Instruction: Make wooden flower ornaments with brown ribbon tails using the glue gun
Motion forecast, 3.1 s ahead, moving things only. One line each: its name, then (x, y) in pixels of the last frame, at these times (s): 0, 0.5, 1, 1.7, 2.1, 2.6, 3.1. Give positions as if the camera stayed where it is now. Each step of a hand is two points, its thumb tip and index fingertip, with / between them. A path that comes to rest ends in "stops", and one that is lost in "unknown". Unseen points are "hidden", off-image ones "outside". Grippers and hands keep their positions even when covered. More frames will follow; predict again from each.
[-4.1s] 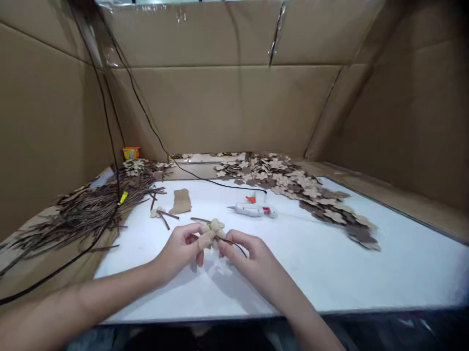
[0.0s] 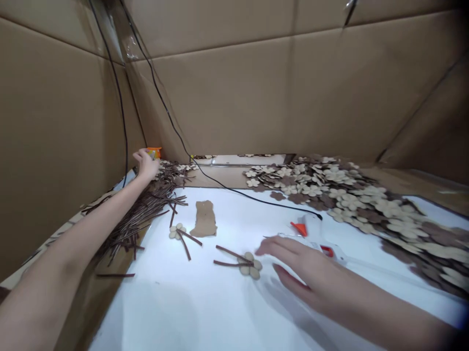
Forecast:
large wooden flower with ribbon tails: (250, 264) (252, 270) (254, 263) (253, 300) (254, 322) (247, 311) (208, 279)
small wooden flower with ribbon tails: hidden hidden (217, 281) (214, 269) (217, 268) (217, 268) (204, 274)
left hand: (165, 156)/(162, 151) (240, 282)/(239, 262) (243, 258)/(237, 269) (216, 244)/(221, 242) (204, 281)/(216, 274) (207, 288)/(220, 276) (195, 252)/(197, 262)
right hand: (278, 267)/(257, 258) (258, 276)/(248, 270) (256, 258)/(255, 249) (254, 295)/(244, 294) (258, 322)/(244, 328) (248, 302)/(238, 306) (215, 273)/(202, 267)

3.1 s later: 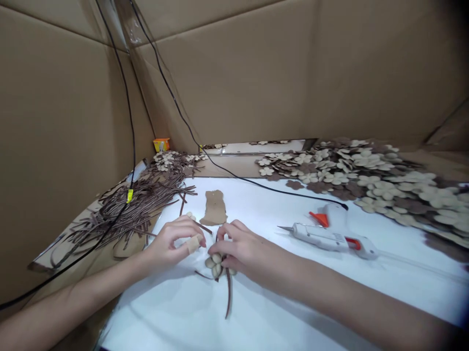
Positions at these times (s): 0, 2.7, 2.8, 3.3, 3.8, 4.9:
left hand: (203, 238)/(206, 248) (162, 194)/(158, 195) (161, 191)/(157, 193) (156, 189)/(154, 190) (164, 192)/(165, 180) (175, 201)/(181, 194)
right hand: (224, 260)/(211, 254) outside outside (369, 195)/(352, 187) (357, 195)/(351, 194) (299, 240)/(297, 246)

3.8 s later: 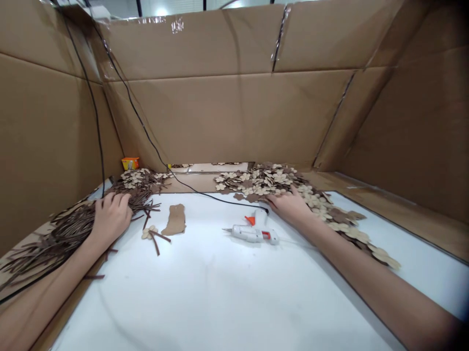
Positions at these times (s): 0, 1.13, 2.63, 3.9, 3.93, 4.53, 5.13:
small plain wooden flower: hidden (221, 231) hidden (198, 268) (197, 268) (197, 271) (189, 277)
large plain wooden flower: hidden (224, 248) hidden (218, 273) (217, 273) (218, 275) (216, 298)
left hand: (127, 207)/(129, 196) (138, 214)/(144, 208) (214, 283)/(217, 283) (208, 310)/(221, 280) (206, 309)/(220, 280) (212, 303)/(216, 270) (191, 330)/(208, 291)
right hand: (271, 202)/(269, 202) (220, 231)/(222, 237) (227, 276)/(232, 289) (274, 219)/(252, 217) (273, 219)/(252, 218) (279, 217)/(255, 216) (267, 223)/(253, 218)

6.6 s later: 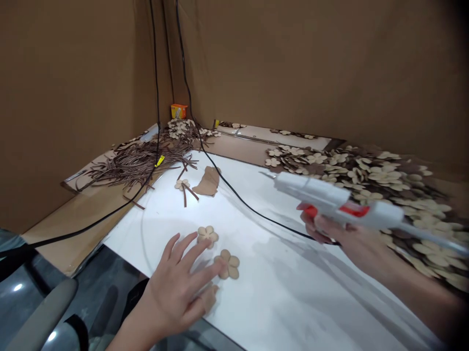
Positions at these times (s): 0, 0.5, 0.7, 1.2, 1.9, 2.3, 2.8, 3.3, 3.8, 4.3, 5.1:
white hot glue gun with red trigger: (331, 202) (266, 242) (260, 245) (259, 253) (260, 253) (258, 253) (258, 245) (289, 229) (286, 257) (284, 252) (284, 250)
left hand: (204, 282)/(223, 259) (200, 276)/(214, 245) (200, 273)/(214, 242) (195, 269)/(214, 243) (195, 271)/(213, 243) (194, 270)/(213, 243) (196, 272)/(214, 244) (203, 304)/(215, 268) (222, 305)/(234, 271) (223, 306)/(233, 270) (217, 304)/(233, 270)
right hand: (306, 216)/(304, 215) (268, 244)/(257, 239) (265, 246)/(255, 242) (274, 248)/(257, 245) (271, 247)/(258, 246) (275, 247)/(259, 247) (274, 252)/(265, 251) (287, 239)/(288, 241) (296, 257)/(283, 260) (290, 257)/(285, 260) (291, 261)/(286, 259)

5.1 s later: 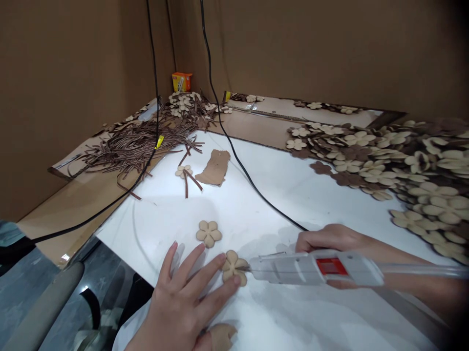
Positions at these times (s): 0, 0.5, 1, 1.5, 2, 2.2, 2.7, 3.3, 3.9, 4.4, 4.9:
white hot glue gun with red trigger: (314, 267) (311, 237) (310, 219) (309, 205) (313, 204) stops
brown ribbon strip: (129, 190) (129, 190) (129, 190) (124, 191) (118, 191) (113, 207) (168, 188) (188, 188) (185, 193) (189, 205) (188, 207)
left hand: (220, 315)/(239, 279) (220, 314)/(239, 280) (164, 293)/(180, 252) (112, 183)/(124, 177) (101, 187)/(105, 188) (96, 196)/(111, 193) (187, 210)/(190, 199) (189, 204)/(204, 196) (188, 194)/(192, 202) (187, 206)/(194, 209) (183, 210)/(188, 201)

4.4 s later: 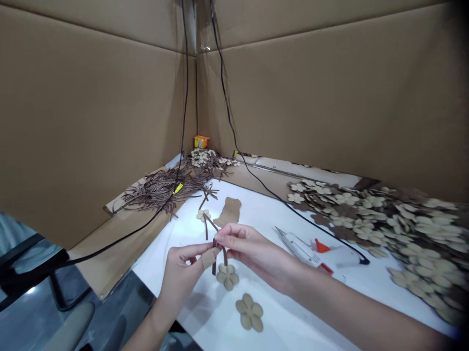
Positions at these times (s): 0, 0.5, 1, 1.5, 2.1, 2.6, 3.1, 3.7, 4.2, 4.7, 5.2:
brown ribbon strip: (219, 250) (217, 251) (226, 244) (229, 250) (234, 257) (235, 248) (236, 250) (234, 249) (230, 254) stops
left hand: (218, 250)/(221, 253) (213, 253)/(217, 246) (225, 244)/(226, 248) (232, 252)/(231, 256) (240, 262)/(237, 271) (239, 253)/(239, 253) (240, 255)/(236, 250) (239, 248)/(236, 251) (229, 250)/(233, 252) (231, 247)/(235, 251) (237, 250)/(234, 259)
right hand: (216, 237)/(220, 243) (217, 235)/(217, 246) (228, 227)/(227, 241) (233, 235)/(234, 250) (239, 243)/(240, 254) (240, 233)/(241, 251) (242, 235)/(240, 245) (240, 238)/(236, 246) (239, 242)/(233, 250) stops

